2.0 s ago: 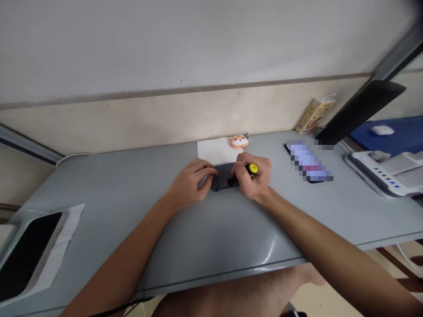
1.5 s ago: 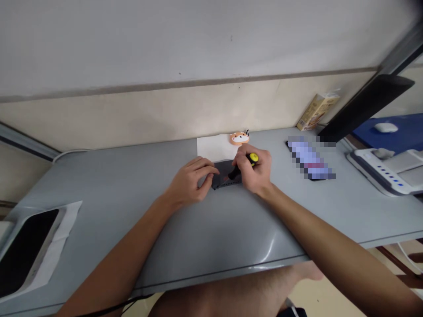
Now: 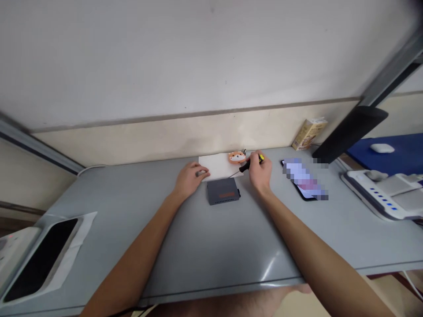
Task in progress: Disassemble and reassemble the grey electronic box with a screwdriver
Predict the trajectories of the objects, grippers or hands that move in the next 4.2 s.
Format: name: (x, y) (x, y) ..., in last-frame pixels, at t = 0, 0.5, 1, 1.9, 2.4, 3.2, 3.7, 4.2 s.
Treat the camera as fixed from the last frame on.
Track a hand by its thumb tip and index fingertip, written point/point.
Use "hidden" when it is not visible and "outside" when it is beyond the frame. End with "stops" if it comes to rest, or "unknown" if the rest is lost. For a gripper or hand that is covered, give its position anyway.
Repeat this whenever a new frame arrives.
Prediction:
black and yellow screwdriver: (247, 166) (247, 168) (236, 175) (239, 175) (234, 186) (246, 173) (244, 162) (231, 164)
grey box cover with red lettering: (223, 191) (221, 196) (210, 201) (209, 202) (211, 204) (212, 204) (206, 202) (206, 202)
tiny black screw: hidden hidden hidden hidden (221, 211) (222, 197) (201, 170) (202, 172)
left hand: (209, 172)/(208, 171) (214, 197)/(219, 185) (204, 184)/(214, 185) (207, 186)/(212, 188) (211, 192)/(217, 193) (219, 200)/(220, 203) (202, 172)/(202, 172) (203, 174)/(203, 173)
right hand: (253, 155)/(249, 162) (251, 157)/(248, 166) (240, 161)/(238, 171) (243, 161)/(240, 170) (234, 171)/(235, 182) (249, 157)/(247, 169) (251, 151)/(246, 159) (237, 153)/(231, 161)

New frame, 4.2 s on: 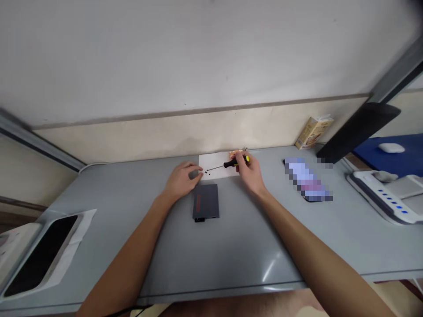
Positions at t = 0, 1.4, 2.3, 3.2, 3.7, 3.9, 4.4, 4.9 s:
black and yellow screwdriver: (231, 163) (229, 164) (243, 161) (246, 182) (230, 187) (238, 183) (255, 172) (245, 179)
grey box cover with red lettering: (206, 201) (206, 201) (206, 201) (227, 196) (227, 194) (236, 191) (252, 189) (248, 188)
left hand: (203, 173)/(203, 171) (204, 174)/(207, 170) (204, 182)/(207, 179) (216, 214)/(220, 190) (221, 213)/(224, 181) (218, 210)/(224, 181) (205, 182)/(208, 172) (197, 176)/(202, 171)
right hand: (238, 152)/(232, 160) (236, 153)/(232, 162) (251, 146)/(246, 157) (244, 164)/(248, 179) (231, 173)/(233, 188) (240, 166)/(240, 180) (256, 157)/(256, 170) (245, 162)/(246, 175)

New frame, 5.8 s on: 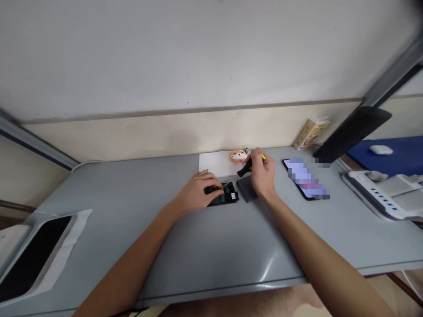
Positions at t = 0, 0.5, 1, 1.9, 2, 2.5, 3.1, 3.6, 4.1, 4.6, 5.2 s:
black and yellow screwdriver: (247, 167) (259, 159) (263, 158) (266, 159) (265, 160) (259, 162) (256, 163) (255, 162) (256, 163) stops
grey box base tray: (219, 195) (217, 195) (220, 195) (220, 187) (220, 187) (217, 191) (214, 189) (218, 190) (218, 189) (210, 191) (210, 191)
green circuit board: (225, 193) (223, 191) (226, 191) (240, 217) (242, 221) (238, 216) stops
left hand: (223, 190)/(222, 192) (224, 170)/(222, 172) (228, 188)/(228, 173) (245, 226)/(251, 204) (248, 234)/(253, 209) (205, 187)/(209, 188) (201, 184)/(206, 187) (218, 196)/(226, 196) (211, 199)/(217, 202) (240, 217)/(243, 205) (215, 182)/(217, 184)
right hand: (253, 152)/(248, 164) (269, 148)/(262, 154) (273, 146)/(266, 153) (280, 152)/(272, 156) (279, 153)/(270, 156) (273, 154)/(265, 158) (272, 156)/(263, 162) (272, 154)/(263, 160) (273, 155)/(264, 161) (274, 155)/(264, 160) (277, 152)/(267, 158)

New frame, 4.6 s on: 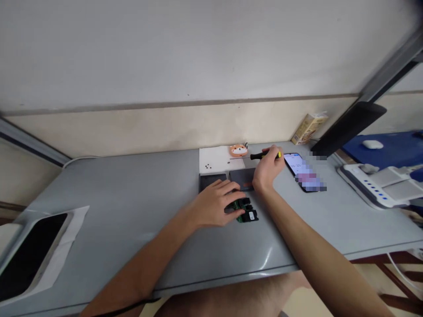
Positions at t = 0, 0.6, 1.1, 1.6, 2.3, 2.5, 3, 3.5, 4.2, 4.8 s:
black and yellow screwdriver: (258, 156) (260, 155) (260, 152) (278, 149) (260, 191) (256, 199) (249, 206) (246, 206) (236, 181) (234, 182)
green circuit board: (242, 209) (239, 209) (239, 209) (239, 209) (239, 209) (239, 210) (240, 210) (238, 211) (218, 182) (215, 184)
left hand: (242, 209)/(245, 198) (217, 176)/(218, 177) (197, 168)/(201, 167) (192, 168)/(195, 167) (193, 172)/(195, 175) (190, 175)/(190, 180) (190, 180)/(189, 187) (183, 178)/(186, 180) (185, 176)/(187, 181) (195, 179)/(201, 178)
right hand: (275, 148)/(266, 154) (278, 146)/(268, 152) (275, 143)/(267, 149) (292, 125)/(282, 141) (250, 209)/(242, 202) (251, 216)/(242, 209) (255, 226)/(234, 206) (255, 218)/(231, 204) (230, 190)/(221, 178) (227, 190)/(219, 180)

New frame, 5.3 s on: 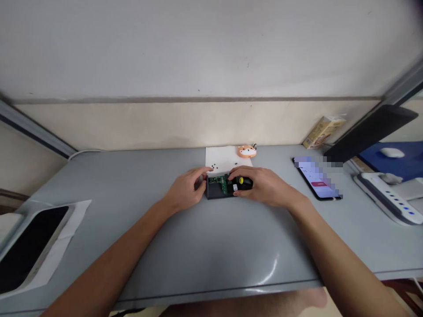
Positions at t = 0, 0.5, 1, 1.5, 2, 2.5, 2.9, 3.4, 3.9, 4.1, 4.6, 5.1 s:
black and yellow screwdriver: (247, 182) (246, 185) (258, 174) (272, 154) (256, 157) (259, 155) (259, 157) (258, 160) (257, 159) (256, 159) (257, 166) (256, 168)
left hand: (204, 182)/(212, 172) (206, 182)/(213, 173) (225, 199)/(229, 179) (225, 199)/(229, 181) (230, 199)/(230, 179) (232, 198)/(231, 176) (231, 199)/(230, 179) (221, 180)/(223, 178) (220, 179)/(221, 179) (220, 180)/(221, 177) (232, 197)/(234, 179) (232, 198)/(234, 182)
right hand: (238, 191)/(229, 181) (238, 195)/(228, 182) (247, 176)/(239, 167) (284, 137)/(271, 150) (257, 147)/(255, 157) (268, 141)/(260, 154) (270, 142)/(259, 154) (266, 142)/(255, 156) (266, 142)/(254, 157) (266, 141)/(254, 157) (260, 145)/(257, 164) (257, 147)/(253, 165)

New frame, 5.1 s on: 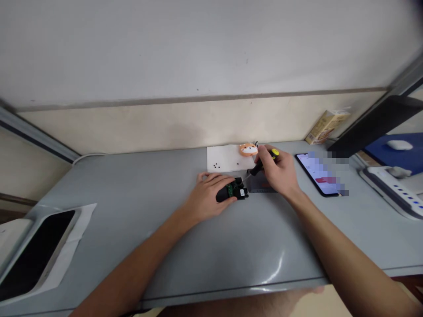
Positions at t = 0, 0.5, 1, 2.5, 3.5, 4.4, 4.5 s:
black and yellow screwdriver: (258, 166) (256, 168) (245, 163) (252, 162) (252, 161) (252, 161) (256, 159)
right hand: (259, 145)/(256, 163) (255, 149)/(255, 167) (240, 148)/(247, 161) (249, 142)/(244, 147) (251, 143)/(255, 154) (255, 140)/(254, 152) (255, 140)/(258, 152)

